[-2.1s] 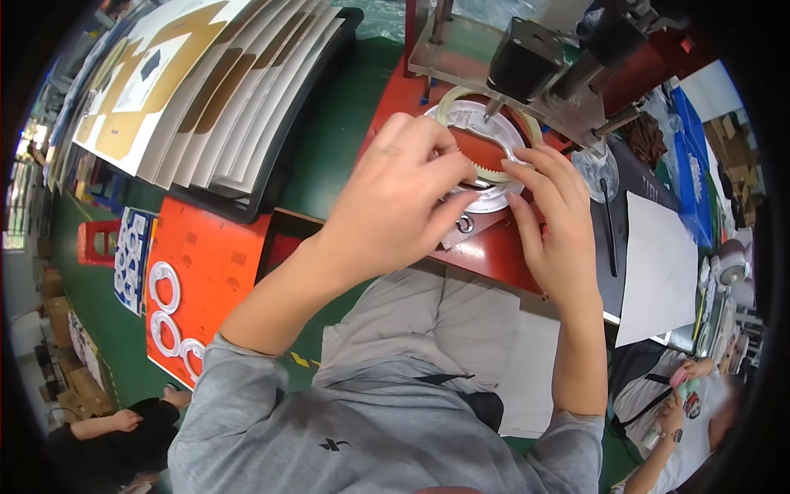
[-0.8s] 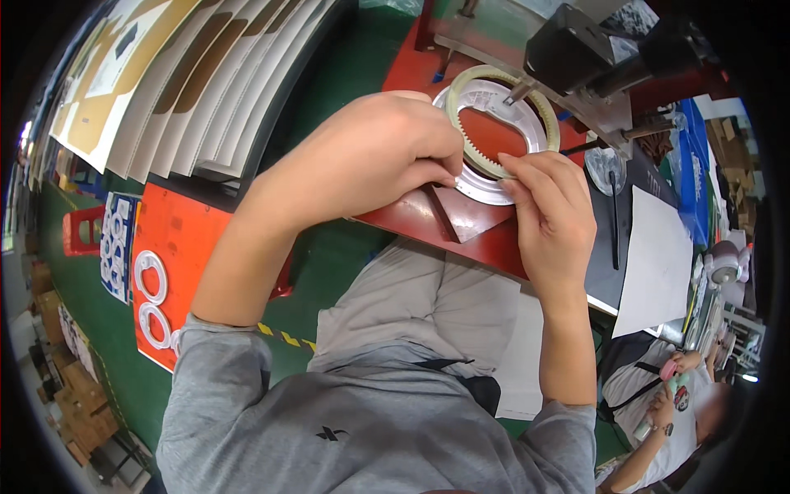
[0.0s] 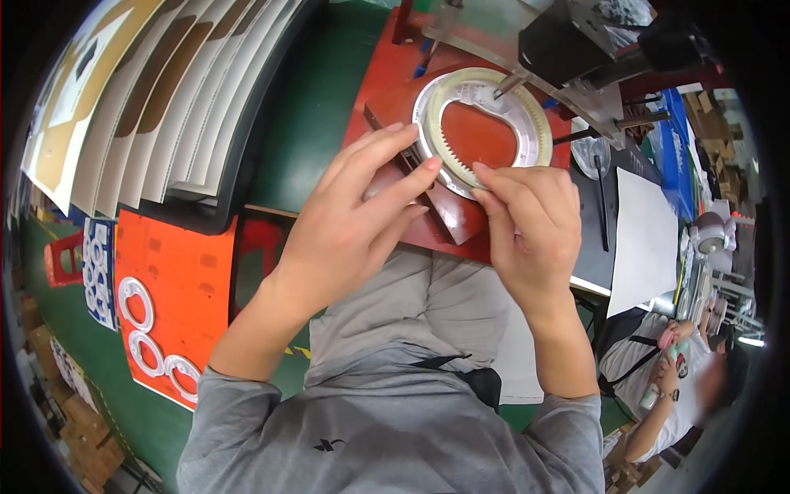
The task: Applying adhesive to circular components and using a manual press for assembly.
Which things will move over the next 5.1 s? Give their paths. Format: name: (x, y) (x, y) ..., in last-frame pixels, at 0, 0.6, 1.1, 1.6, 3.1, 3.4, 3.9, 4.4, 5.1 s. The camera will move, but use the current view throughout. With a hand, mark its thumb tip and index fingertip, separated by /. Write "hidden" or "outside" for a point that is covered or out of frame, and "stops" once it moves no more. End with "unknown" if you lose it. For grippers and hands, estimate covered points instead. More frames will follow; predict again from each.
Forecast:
white circular housing: (481, 133) (481, 133) (481, 133) (481, 133) (481, 133) (470, 130) (510, 276) (659, 254) (662, 256)
cream toothed ring with metal clasp: (486, 130) (484, 130) (485, 135) (471, 138) (452, 129) (451, 119) (484, 260) (660, 252) (662, 255)
left hand: (409, 208)/(438, 168) (434, 115)/(435, 91) (433, 122)/(449, 104) (435, 119)/(443, 103) (421, 101)/(393, 83) (389, 96)/(387, 88) (401, 274)/(390, 218) (459, 306)/(463, 294) (281, 243)/(277, 241)
right hand: (482, 196)/(482, 170) (477, 191)/(481, 169) (494, 182)/(506, 141) (487, 135)/(515, 98) unknown

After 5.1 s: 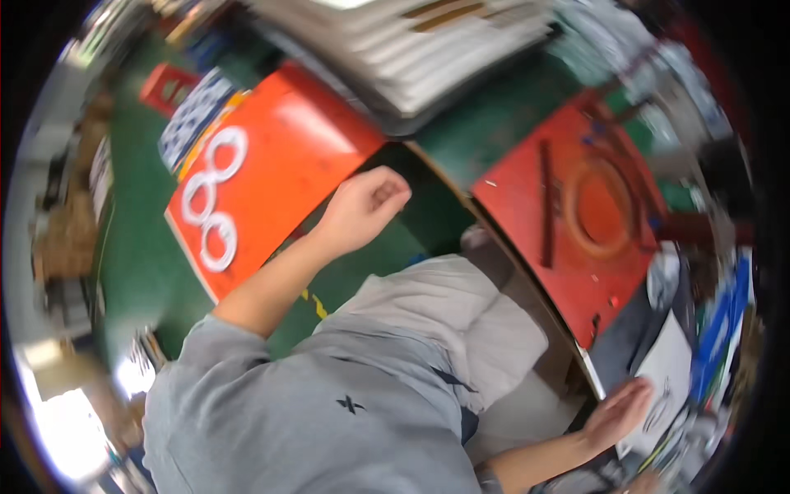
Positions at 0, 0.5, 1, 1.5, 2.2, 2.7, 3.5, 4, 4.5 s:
white circular housing: (225, 153) (227, 160) (449, 227) (606, 207) (600, 211) stops
cream toothed ring with metal clasp: hidden outside outside outside outside outside outside (450, 281) (439, 312)
left hand: (399, 198)/(396, 195) (240, 181)/(234, 164) (399, 206)/(410, 160) (593, 268)/(618, 254) (551, 238)/(585, 224) outside outside (378, 172)/(408, 144) (388, 272)/(394, 246)
right hand: (637, 397)/(636, 382) (434, 315)/(426, 309) (447, 311)/(438, 301) (511, 337)/(508, 319) (541, 275)/(583, 237) (395, 296)/(397, 278) (415, 286)/(417, 269) (475, 299)/(488, 226) (439, 306)/(440, 278)

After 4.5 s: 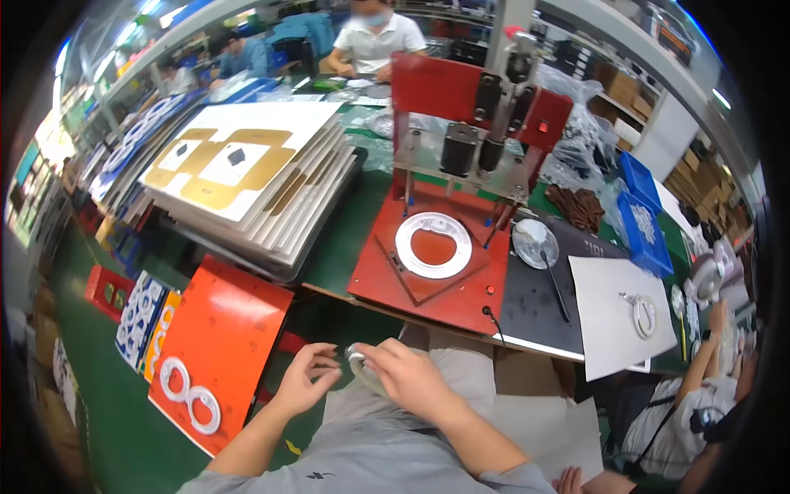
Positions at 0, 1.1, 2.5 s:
cream toothed ring with metal clasp: (370, 372) (397, 374) (388, 388)
left hand: (336, 377)/(331, 357) (340, 409)/(347, 393) (311, 438)/(316, 417)
right hand: (370, 370)/(359, 351) (398, 350)/(390, 338) (389, 359)/(384, 348)

